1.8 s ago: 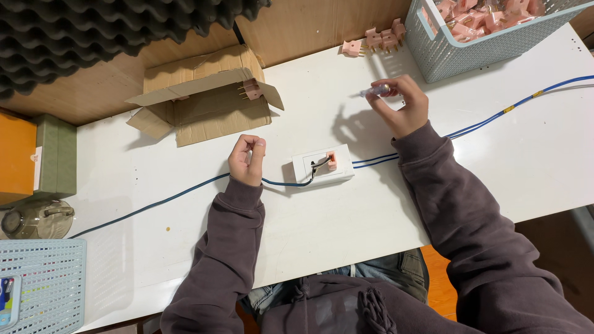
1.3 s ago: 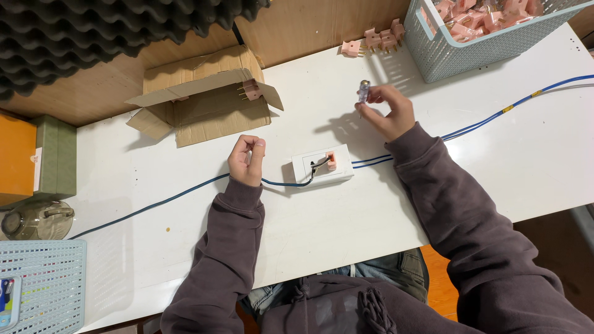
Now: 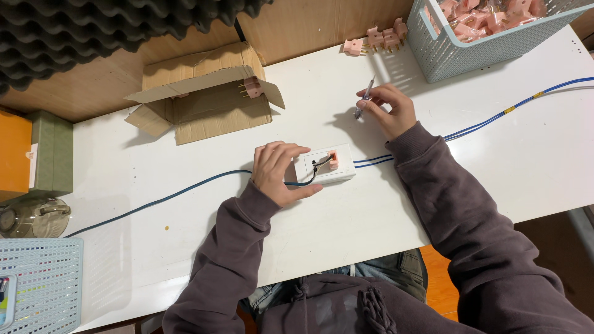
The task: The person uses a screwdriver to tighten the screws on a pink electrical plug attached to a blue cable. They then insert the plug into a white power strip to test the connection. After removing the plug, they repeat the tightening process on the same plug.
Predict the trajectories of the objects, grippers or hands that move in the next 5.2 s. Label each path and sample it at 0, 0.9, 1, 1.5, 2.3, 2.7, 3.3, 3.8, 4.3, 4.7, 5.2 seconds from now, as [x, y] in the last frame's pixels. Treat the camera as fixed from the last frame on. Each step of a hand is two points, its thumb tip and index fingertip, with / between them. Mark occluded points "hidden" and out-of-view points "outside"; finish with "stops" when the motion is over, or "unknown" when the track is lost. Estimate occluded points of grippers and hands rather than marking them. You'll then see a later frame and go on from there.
clear-handled screwdriver: [366, 98] [352, 110] [351, 110] [354, 106] [344, 112] stops
pink two-pin plug: [333, 160] [333, 160] [333, 160] [333, 160] [334, 159] [336, 157] [338, 155] [339, 155] [353, 136] [347, 138] [332, 149]
dark blue cable: [176, 194] [176, 194] [176, 194] [176, 194] [176, 194] [176, 194] [176, 194] [176, 194] [183, 200] [189, 199] [189, 192]
left hand: [322, 187]/[308, 150] [319, 181]/[310, 154] [319, 182]/[311, 154] [321, 183]/[311, 155] [322, 183]/[310, 155] [334, 177]/[319, 150] [337, 177]/[323, 150] [337, 177]/[323, 149] [338, 176]/[322, 148] [343, 187]/[320, 147] [337, 181]/[334, 177]
right hand: [357, 100]/[360, 92] [355, 113]/[360, 107] [354, 115]/[359, 105] [362, 110]/[363, 104] [328, 175]/[325, 153] [328, 170]/[327, 154] [330, 165]/[331, 153] [330, 164]/[331, 152] [348, 140]/[346, 128] [344, 145]/[344, 122] [333, 161]/[328, 136]

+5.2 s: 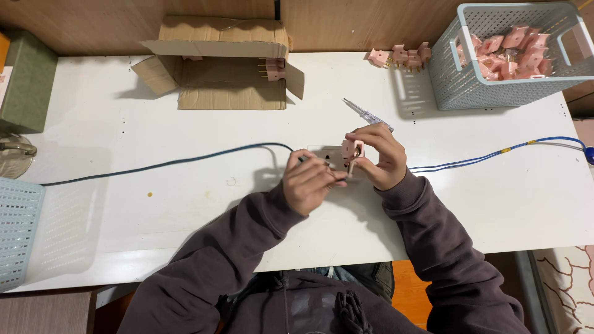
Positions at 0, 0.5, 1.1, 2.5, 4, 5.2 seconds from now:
pink two-pin plug: [351, 149] [300, 127] [302, 125] [318, 129] [330, 147] [326, 158]
white power socket box: [334, 159] [336, 164] [335, 159] [409, 99] stops
dark blue cable: [190, 161] [162, 152] [171, 149] [170, 149] [165, 134] [175, 129]
left hand: [347, 182]/[344, 178] [272, 134]/[272, 135] [270, 133]/[273, 133] [288, 137]/[290, 138] [297, 169]/[285, 161] [322, 164]/[320, 150]
right hand: [351, 162]/[349, 136] [342, 191]/[345, 140] [342, 176]/[338, 150] [398, 118]/[436, 88] [337, 147]/[333, 138] [328, 169]/[328, 142]

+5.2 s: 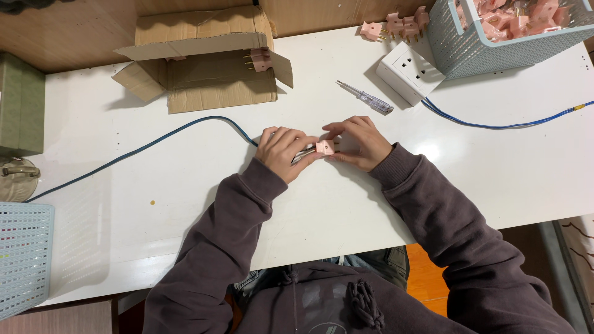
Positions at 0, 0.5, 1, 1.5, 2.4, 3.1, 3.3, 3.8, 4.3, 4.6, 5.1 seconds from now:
clear-handled screwdriver: [366, 97] [366, 97] [366, 97] [367, 96] [354, 137] [345, 142] [342, 144] [343, 141] [342, 143] [336, 143] [334, 144]
left hand: [320, 154]/[316, 140] [320, 155]/[317, 140] [323, 154]/[318, 146] [321, 154]/[315, 147] [326, 158]/[318, 151] stops
right hand: [328, 158]/[325, 130] [335, 142]/[329, 137] [337, 133]/[335, 125] [372, 104]/[378, 97] [352, 143]/[357, 129] [343, 149]/[348, 128] [343, 151]/[342, 132] [351, 141]/[347, 129] [346, 146]/[341, 134] [350, 143]/[335, 133] [337, 145]/[335, 135]

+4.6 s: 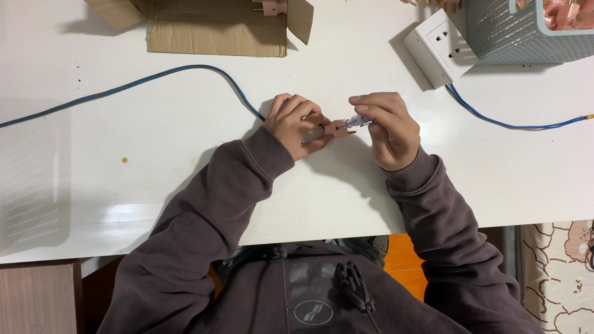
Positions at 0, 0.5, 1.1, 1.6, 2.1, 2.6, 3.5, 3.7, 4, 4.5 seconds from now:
clear-handled screwdriver: [355, 122] [352, 123] [353, 121] [354, 123] [354, 119] [358, 118] [359, 118] [361, 116] [358, 116] [374, 66]
right hand: [372, 124]/[356, 110] [356, 125]/[356, 113] [365, 116]/[355, 107] [360, 124]/[354, 107] [367, 120]/[359, 103] [372, 118]/[361, 96] [365, 117]/[361, 98] [371, 116]/[364, 92] [362, 119]/[360, 96] [390, 72]/[394, 55]

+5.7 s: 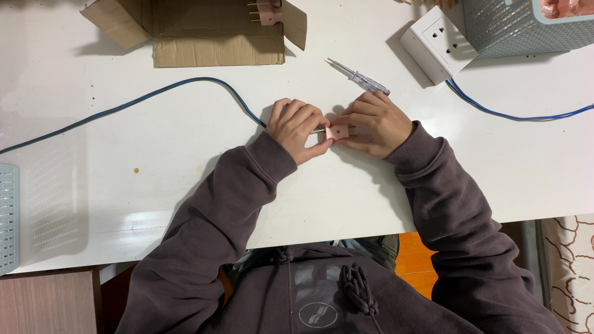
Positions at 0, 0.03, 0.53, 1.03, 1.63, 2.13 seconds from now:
pink two-pin plug: [337, 132] [337, 132] [340, 128] [343, 119] [330, 106] [334, 112]
pink plug cover half: hidden hidden hidden [344, 137] [339, 136] [387, 62]
left hand: [332, 139]/[325, 127] [332, 139]/[325, 127] [331, 138]/[324, 124] [338, 137]/[332, 111] [324, 118]/[318, 100] [329, 122]/[323, 107]
right hand: [338, 141]/[340, 124] [337, 141]/[340, 124] [338, 137]/[340, 120] [341, 131]/[343, 109] [343, 146]/[347, 113] [388, 72]/[400, 59]

